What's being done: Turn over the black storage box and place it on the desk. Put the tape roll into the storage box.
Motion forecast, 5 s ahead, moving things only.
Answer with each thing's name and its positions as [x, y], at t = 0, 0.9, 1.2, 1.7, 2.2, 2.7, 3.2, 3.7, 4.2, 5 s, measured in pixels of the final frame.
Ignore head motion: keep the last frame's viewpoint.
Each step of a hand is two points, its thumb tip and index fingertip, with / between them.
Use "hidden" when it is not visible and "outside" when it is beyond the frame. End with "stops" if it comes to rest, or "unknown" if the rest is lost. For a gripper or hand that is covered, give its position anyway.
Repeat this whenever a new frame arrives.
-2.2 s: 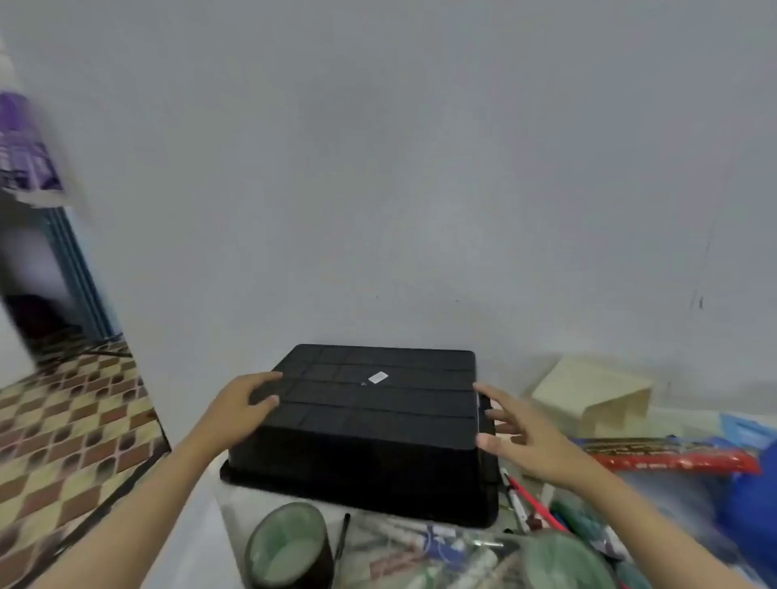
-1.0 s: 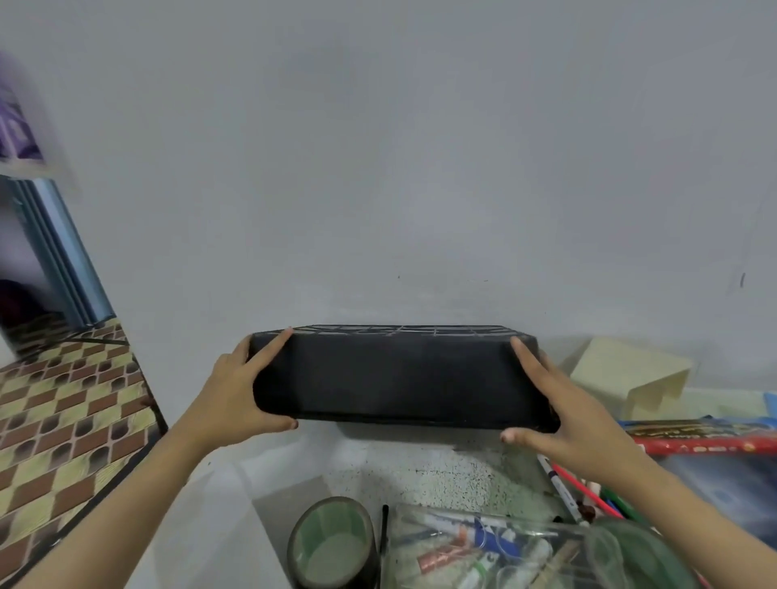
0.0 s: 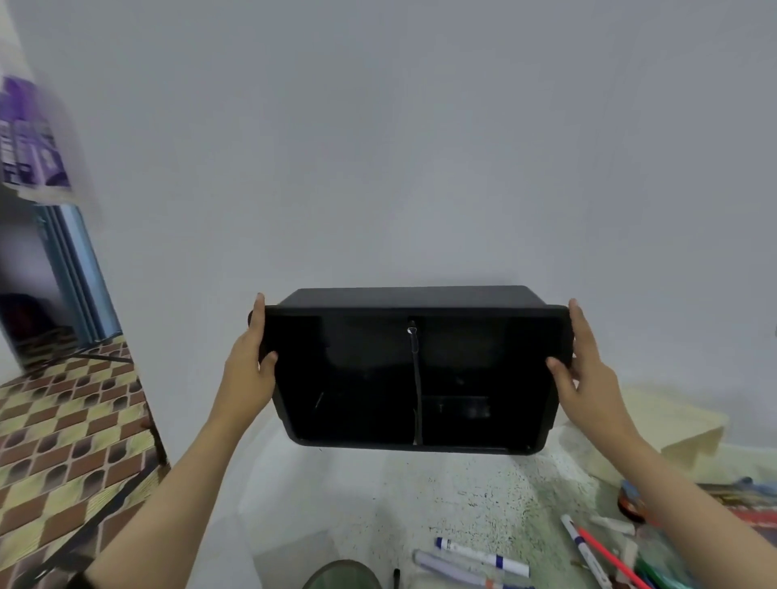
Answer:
black storage box: [415, 370] [415, 412] [418, 437] [422, 455] [424, 458] [431, 460] [423, 455] stops
black tape roll: [341, 578] [341, 578] [341, 578] [341, 578] [341, 578] [341, 578] outside [353, 563] [339, 479] [334, 416]
black tape roll: outside outside outside outside outside outside outside outside [596, 523] [385, 422]
left hand: [277, 350]/[259, 293] [270, 365]/[280, 317] [283, 385]/[297, 359] [283, 423]/[293, 402] [275, 435]/[287, 410] [295, 453]/[309, 429] outside outside [329, 537]/[357, 498] [327, 423]/[346, 403]
right hand: [548, 355]/[570, 298] [547, 383]/[553, 323] [542, 401]/[543, 357] [548, 430]/[545, 396] [568, 447]/[561, 423] [577, 486]/[570, 450] outside outside [636, 580]/[616, 530] [392, 426]/[389, 426]

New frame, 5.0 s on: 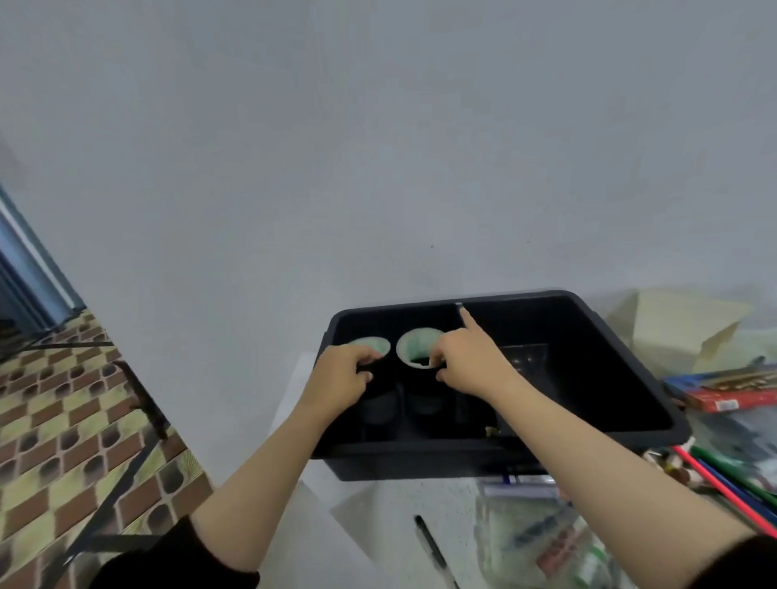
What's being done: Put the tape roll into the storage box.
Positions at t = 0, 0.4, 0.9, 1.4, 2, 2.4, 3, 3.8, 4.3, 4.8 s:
black tape roll: [424, 362] [428, 361] [425, 356] [428, 350] [437, 344] stops
white FRAGILE tape roll: outside outside outside outside outside outside outside outside outside [502, 318]
white FRAGILE tape roll: hidden hidden hidden hidden hidden hidden outside outside outside [729, 325]
left hand: [367, 373]/[382, 350] [358, 373]/[379, 366] [356, 369]/[370, 364] [365, 368]/[370, 367] [392, 356]/[403, 348] [571, 350]/[595, 344] outside outside outside [496, 333]/[549, 330]
right hand: [437, 365]/[431, 365] [455, 351]/[452, 359] [445, 342]/[437, 354] [446, 347]/[447, 355] [478, 334]/[465, 332] outside outside outside outside [683, 363]/[661, 367]

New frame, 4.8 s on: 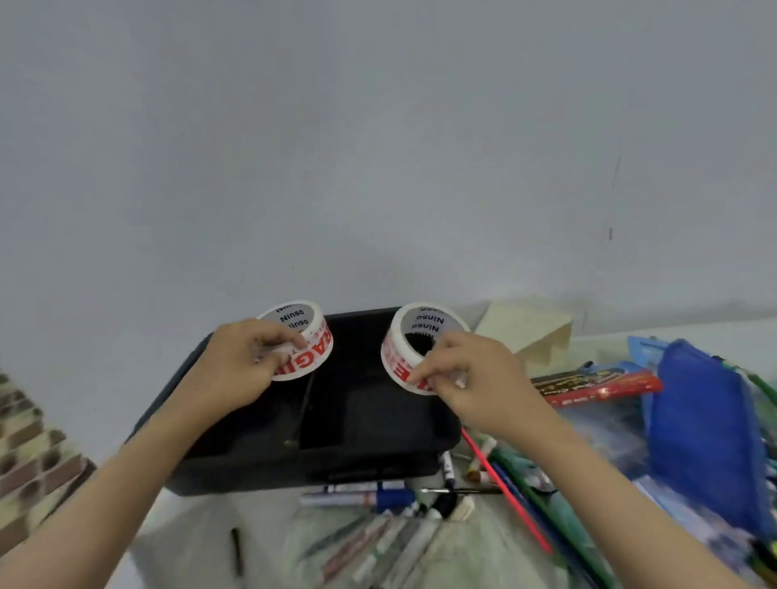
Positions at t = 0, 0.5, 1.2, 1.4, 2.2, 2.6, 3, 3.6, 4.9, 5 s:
white FRAGILE tape roll: [295, 340] [207, 410] [221, 425] [223, 425] [228, 424] [228, 424] [227, 427] [230, 427] [215, 429] [215, 429]
white FRAGILE tape roll: [425, 347] [236, 391] [236, 411] [233, 414] [249, 417] [246, 419] [252, 421] [255, 416] [267, 414] [268, 413]
left hand: [285, 355]/[309, 353] [181, 422]/[219, 401] [193, 440]/[209, 439] [194, 438]/[201, 440] [229, 438]/[219, 390] [224, 439]/[220, 405] [223, 443]/[222, 398] [226, 442]/[224, 398] [277, 438]/[280, 370] [274, 443]/[281, 370]
right hand: [432, 378]/[406, 383] [269, 405]/[240, 383] [265, 413]/[244, 411] [271, 409]/[254, 410] [251, 426]/[280, 378] [256, 436]/[287, 406] [263, 435]/[282, 393] [270, 444]/[266, 383] [311, 363]/[315, 370] [311, 363]/[314, 368]

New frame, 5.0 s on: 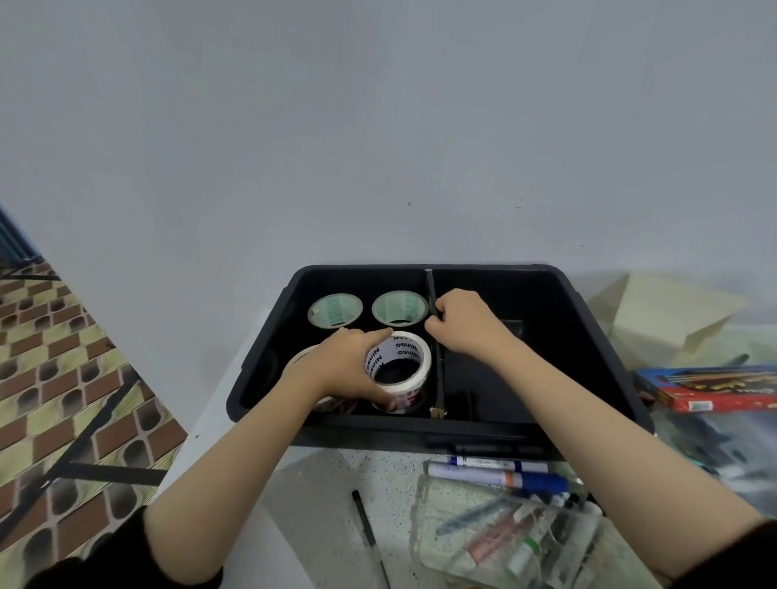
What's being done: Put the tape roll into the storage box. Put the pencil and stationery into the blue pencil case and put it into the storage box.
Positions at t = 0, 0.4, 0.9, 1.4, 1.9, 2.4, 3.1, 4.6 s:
white FRAGILE tape roll: [397, 370] [397, 371] [402, 376] [404, 374] [451, 384] hidden hidden hidden
left hand: [396, 403]/[392, 322] [401, 400]/[390, 322] [402, 405]/[400, 325] [409, 397]/[395, 324] [641, 348]/[667, 327] outside outside outside
right hand: [437, 319]/[451, 326] [418, 316]/[430, 293] [428, 326]/[432, 284] [430, 326]/[439, 290] [674, 405]/[645, 370] outside outside outside

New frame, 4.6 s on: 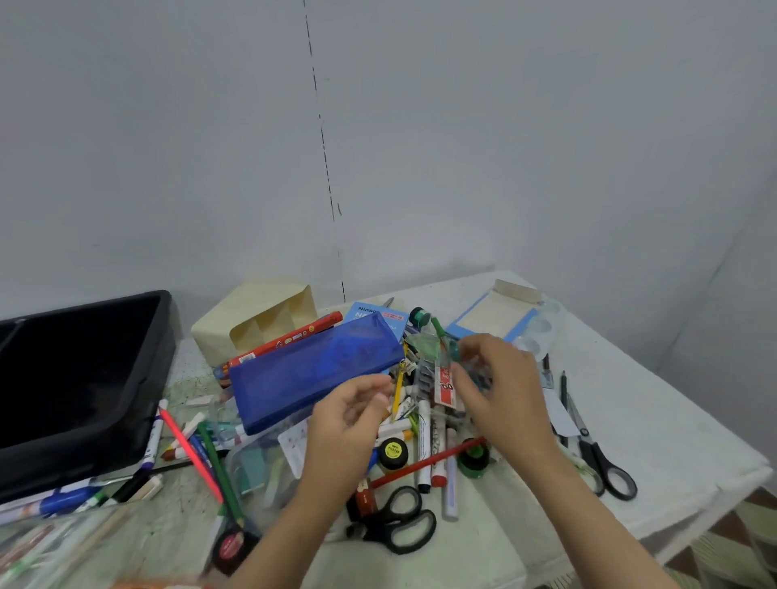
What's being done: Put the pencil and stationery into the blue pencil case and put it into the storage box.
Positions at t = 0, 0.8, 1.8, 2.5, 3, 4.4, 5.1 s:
teal pen: [459, 355] [418, 413] [447, 429] [448, 420] [424, 417] [400, 390] [386, 389]
pale green and white pen: hidden [523, 427] [462, 426] [463, 419] [440, 414] hidden hidden
yellow and black pencil: [522, 434] [522, 434] [522, 434] [497, 396] [447, 409] [400, 366] [381, 357]
purple and white pen: hidden hidden [518, 402] [518, 402] [508, 407] [449, 406] [416, 391]
left hand: [383, 393]/[393, 379] [427, 385]/[455, 375] [455, 393]/[476, 385] [459, 389]/[481, 385] [441, 396]/[449, 376] [421, 366]/[435, 357] [289, 383]/[299, 372]
right hand: [448, 363]/[448, 350] [542, 467]/[552, 452] [536, 411]/[531, 406] [540, 426]/[550, 454] [515, 408]/[529, 415] [442, 420]/[427, 383] [429, 414]/[411, 377]

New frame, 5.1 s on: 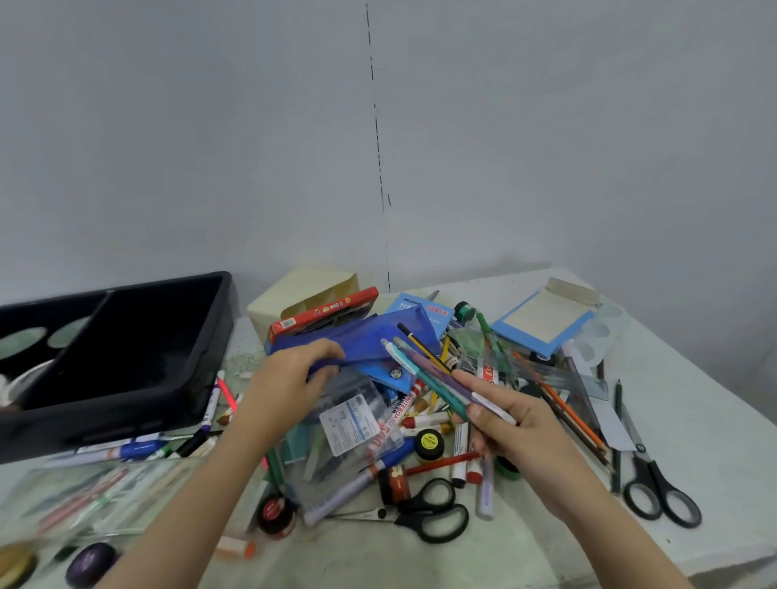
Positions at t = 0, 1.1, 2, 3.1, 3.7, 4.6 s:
blue mesh pencil case: [358, 342] [407, 347] [389, 337] [375, 336] stops
teal pen: [425, 379] [419, 344] [395, 330] hidden hidden hidden
yellow and black pencil: [422, 347] hidden [392, 337] hidden hidden hidden
purple and white pen: [455, 384] [434, 343] hidden [363, 329] stops
clear plastic ruler: [561, 379] [561, 379] [561, 379] [444, 380] [421, 388] [418, 381]
green pen: [488, 335] [488, 335] [488, 335] hidden [484, 338] [426, 377]
translucent green protractor: [470, 342] [470, 342] [470, 342] [470, 342] [470, 342] [490, 319]
left hand: [332, 365]/[342, 355] [415, 387]/[397, 310] [369, 368]/[374, 306] [458, 353]/[483, 347] [438, 356]/[461, 353] [435, 353]/[455, 347]
right hand: [468, 408]/[451, 370] [425, 350]/[419, 359] [443, 361]/[425, 348] [462, 340]/[464, 321] [503, 341]/[504, 351] [505, 325]/[517, 350]

